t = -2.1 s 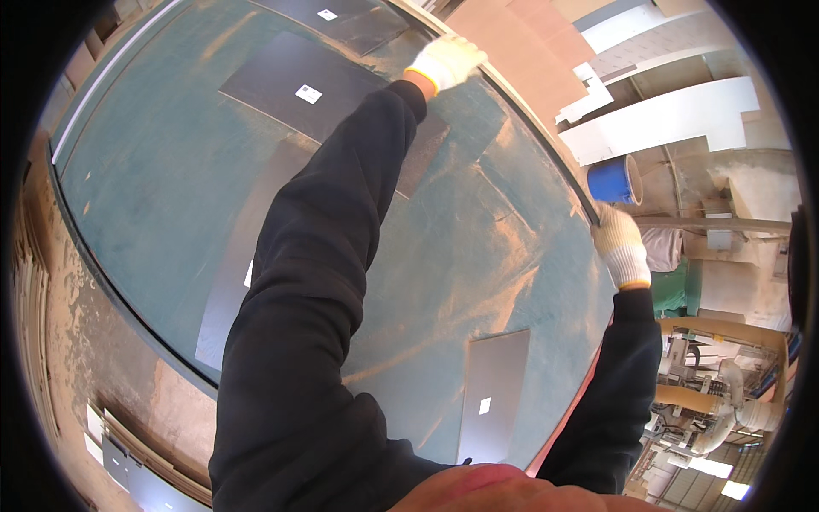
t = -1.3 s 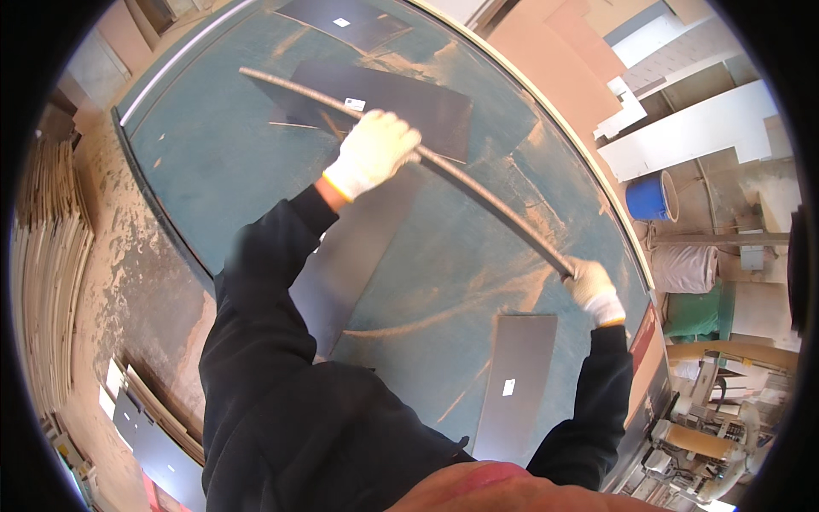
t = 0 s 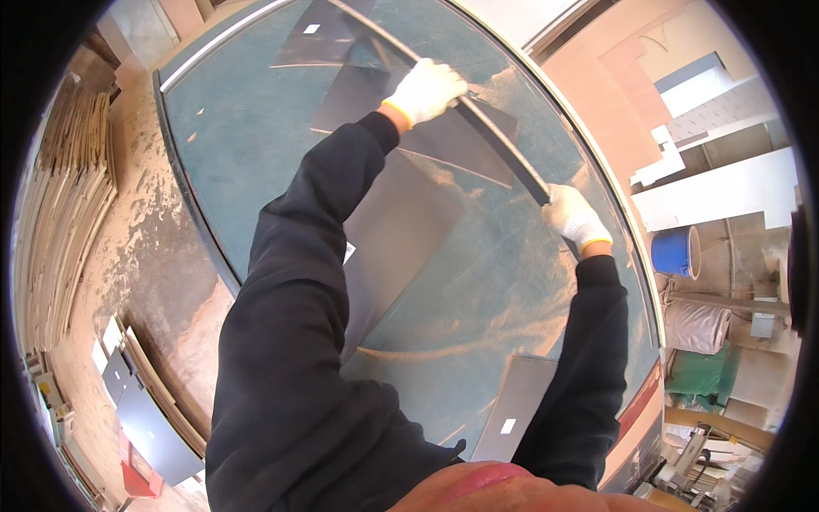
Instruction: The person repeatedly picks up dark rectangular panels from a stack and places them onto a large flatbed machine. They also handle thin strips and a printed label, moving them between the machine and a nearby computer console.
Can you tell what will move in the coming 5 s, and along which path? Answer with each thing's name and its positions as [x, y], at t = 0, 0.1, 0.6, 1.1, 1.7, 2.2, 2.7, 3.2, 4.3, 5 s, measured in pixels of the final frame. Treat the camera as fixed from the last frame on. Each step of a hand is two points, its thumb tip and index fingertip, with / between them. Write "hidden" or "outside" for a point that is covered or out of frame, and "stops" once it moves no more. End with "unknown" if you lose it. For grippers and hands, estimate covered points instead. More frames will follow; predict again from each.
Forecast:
L-shaped dark board offcut: [458, 102] [426, 113] [406, 235] [535, 386] [579, 387] stops
dark rectangular labelled panel: [514, 412] [514, 412] [514, 412] [514, 412] [499, 415] [491, 426] [384, 308] [367, 264] [411, 128] [368, 162]
dark rectangular labelled panel: [416, 125] [416, 125] [416, 125] [416, 125] [416, 125] [416, 125] [416, 125] [416, 125] [386, 106] hidden
left hand: [453, 102]/[456, 95] [427, 115]/[427, 111] [420, 330]/[439, 329] [405, 398]/[415, 390] [455, 459]/[447, 452] [449, 457]/[448, 451] [305, 331]/[300, 325] [300, 318]/[286, 287] [357, 100]/[362, 83] [296, 172]/[310, 178]
right hand: [547, 204]/[542, 197] [525, 217]/[522, 210] [435, 436]/[459, 412] [504, 474]/[525, 474] [498, 470]/[504, 472] [485, 476]/[476, 477] [382, 392]/[392, 395] [344, 350]/[374, 350] [367, 184]/[374, 195] [357, 234]/[360, 245]

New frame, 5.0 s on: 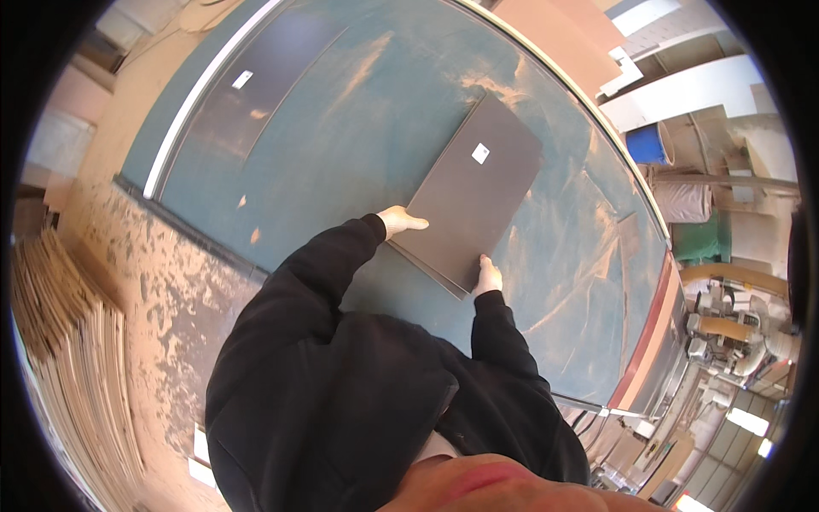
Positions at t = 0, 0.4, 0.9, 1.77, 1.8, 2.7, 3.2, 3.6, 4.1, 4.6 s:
dark rectangular labelled panel: [471, 192] [442, 257] [251, 370] [238, 483] stops
left hand: [426, 227]/[424, 222] [408, 326]/[395, 311] [286, 423]/[286, 413] [250, 486]/[253, 479] [249, 486]/[252, 479] [298, 448]/[307, 443] [297, 463]/[301, 464] [248, 398]/[249, 394] [184, 234]/[181, 228] [187, 137]/[177, 126]
right hand: [484, 253]/[478, 258] [463, 274]/[436, 274] [294, 329]/[298, 318] [220, 475]/[218, 463] [220, 476]/[218, 464] [231, 431]/[231, 424] [279, 389]/[283, 380] [248, 349]/[244, 342] [298, 191]/[308, 169] [304, 202]/[309, 180]

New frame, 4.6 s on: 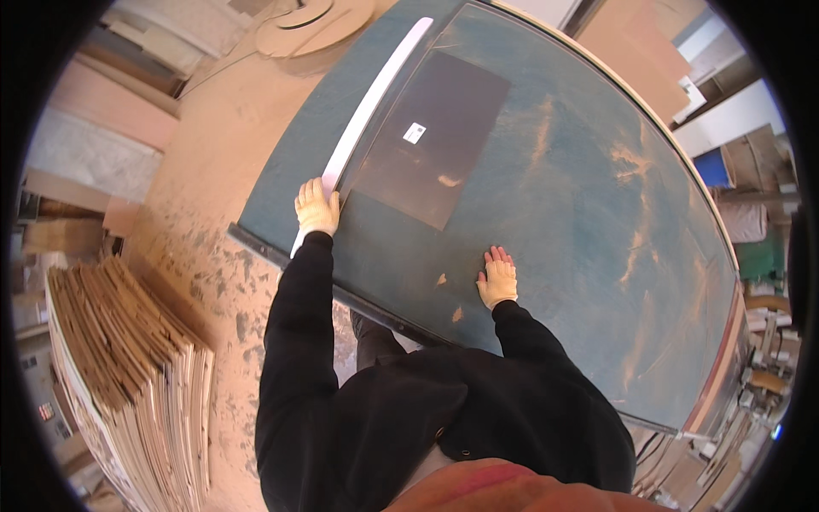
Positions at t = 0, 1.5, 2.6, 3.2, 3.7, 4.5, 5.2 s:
smaller dark labelled panel: [431, 138] [464, 434] outside stops
thin dark offcut strip: [381, 113] [381, 113] [381, 113] [381, 113] [381, 113] [381, 113] [403, 126]
left hand: [336, 196]/[320, 181] [460, 408]/[466, 408] [415, 472]/[420, 468] [361, 508]/[366, 505] [345, 493]/[343, 490] [273, 358]/[276, 357] [320, 232]/[320, 217]
right hand: [481, 276]/[487, 255] [395, 508]/[405, 501] [310, 511]/[307, 502] [339, 500]/[337, 495] [347, 477]/[351, 471] [329, 311]/[340, 295] [332, 233]/[356, 234]

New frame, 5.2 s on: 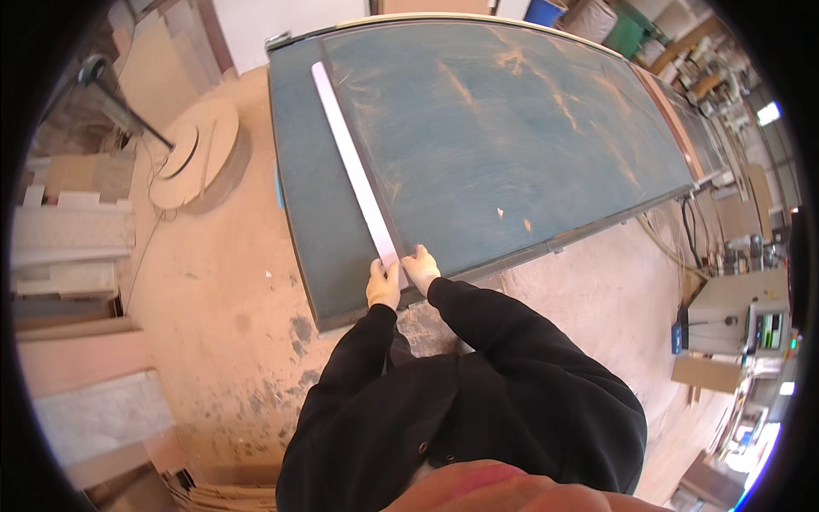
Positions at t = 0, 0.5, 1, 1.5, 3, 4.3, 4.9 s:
long white strip: [352, 164] [406, 149] [420, 147] stops
thin dark offcut strip: [363, 156] [430, 172] [572, 345] [598, 434] [573, 329] outside outside
thin dark offcut strip: [473, 23] [456, 39] [494, 173] [538, 247] [576, 307] outside outside
thin dark offcut strip: hidden hidden hidden hidden hidden [661, 484] outside
left hand: [394, 264]/[378, 260] [462, 225]/[483, 238] [560, 316]/[563, 324] [558, 405]/[561, 391] [543, 286]/[542, 300] [619, 498]/[609, 496] outside
right hand: [402, 258]/[413, 247] [495, 281]/[500, 268] [572, 452]/[588, 444] [542, 379]/[534, 371] [498, 440]/[490, 430] outside outside

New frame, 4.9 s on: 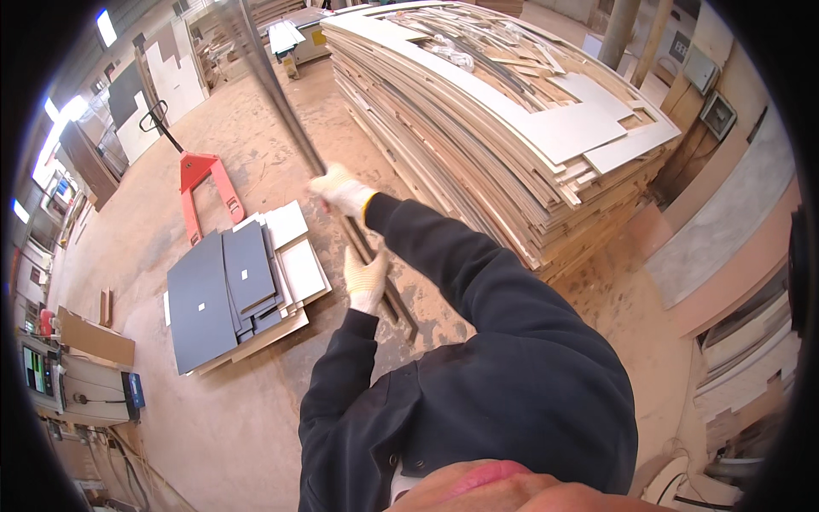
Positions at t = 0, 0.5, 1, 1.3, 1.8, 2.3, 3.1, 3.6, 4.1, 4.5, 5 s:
thin dark offcut strip: [314, 160] [523, 63] [486, 44] hidden hidden hidden hidden hidden hidden hidden hidden
thin dark offcut strip: [308, 160] [520, 64] [483, 46] hidden hidden hidden hidden hidden hidden hidden hidden
thin dark offcut strip: [320, 173] [532, 71] hidden hidden hidden hidden hidden hidden hidden hidden hidden
left hand: [387, 247]/[368, 238] [351, 279]/[350, 282] [347, 279]/[348, 283] [351, 317]/[351, 320] [417, 454]/[424, 457] outside outside outside outside outside outside
right hand: [304, 184]/[309, 181] [518, 77]/[525, 65] [400, 63]/[396, 56] [315, 186]/[302, 187] [358, 295]/[359, 291] [251, 422]/[255, 424] outside outside outside outside outside

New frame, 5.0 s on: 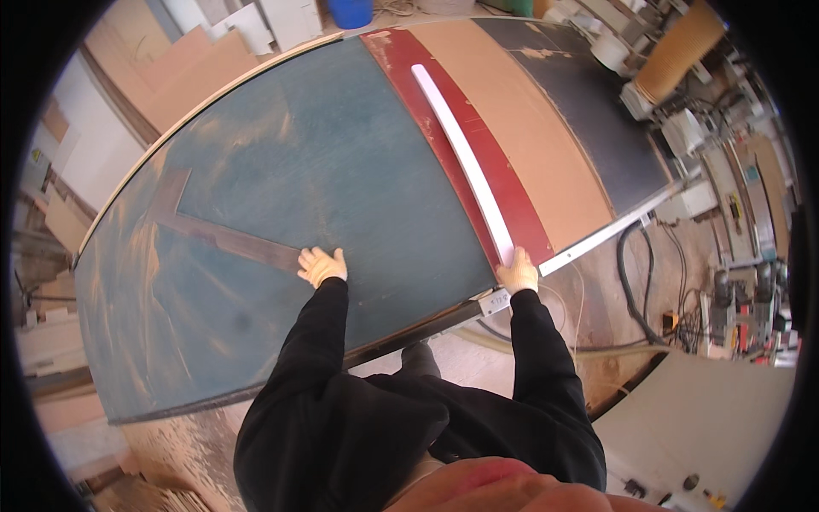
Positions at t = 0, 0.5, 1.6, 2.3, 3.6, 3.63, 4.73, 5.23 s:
L-shaped dark board offcut: [224, 238] [191, 272] [204, 431] [140, 483] outside outside hidden outside
long white strip: [468, 160] [460, 141] hidden hidden hidden hidden hidden hidden
left hand: [338, 251]/[316, 250] [274, 318]/[256, 320] [267, 506]/[250, 500] outside outside outside outside outside
right hand: [501, 267]/[518, 251] [421, 295]/[418, 279] [196, 398]/[206, 397] [136, 490]/[139, 496] unknown

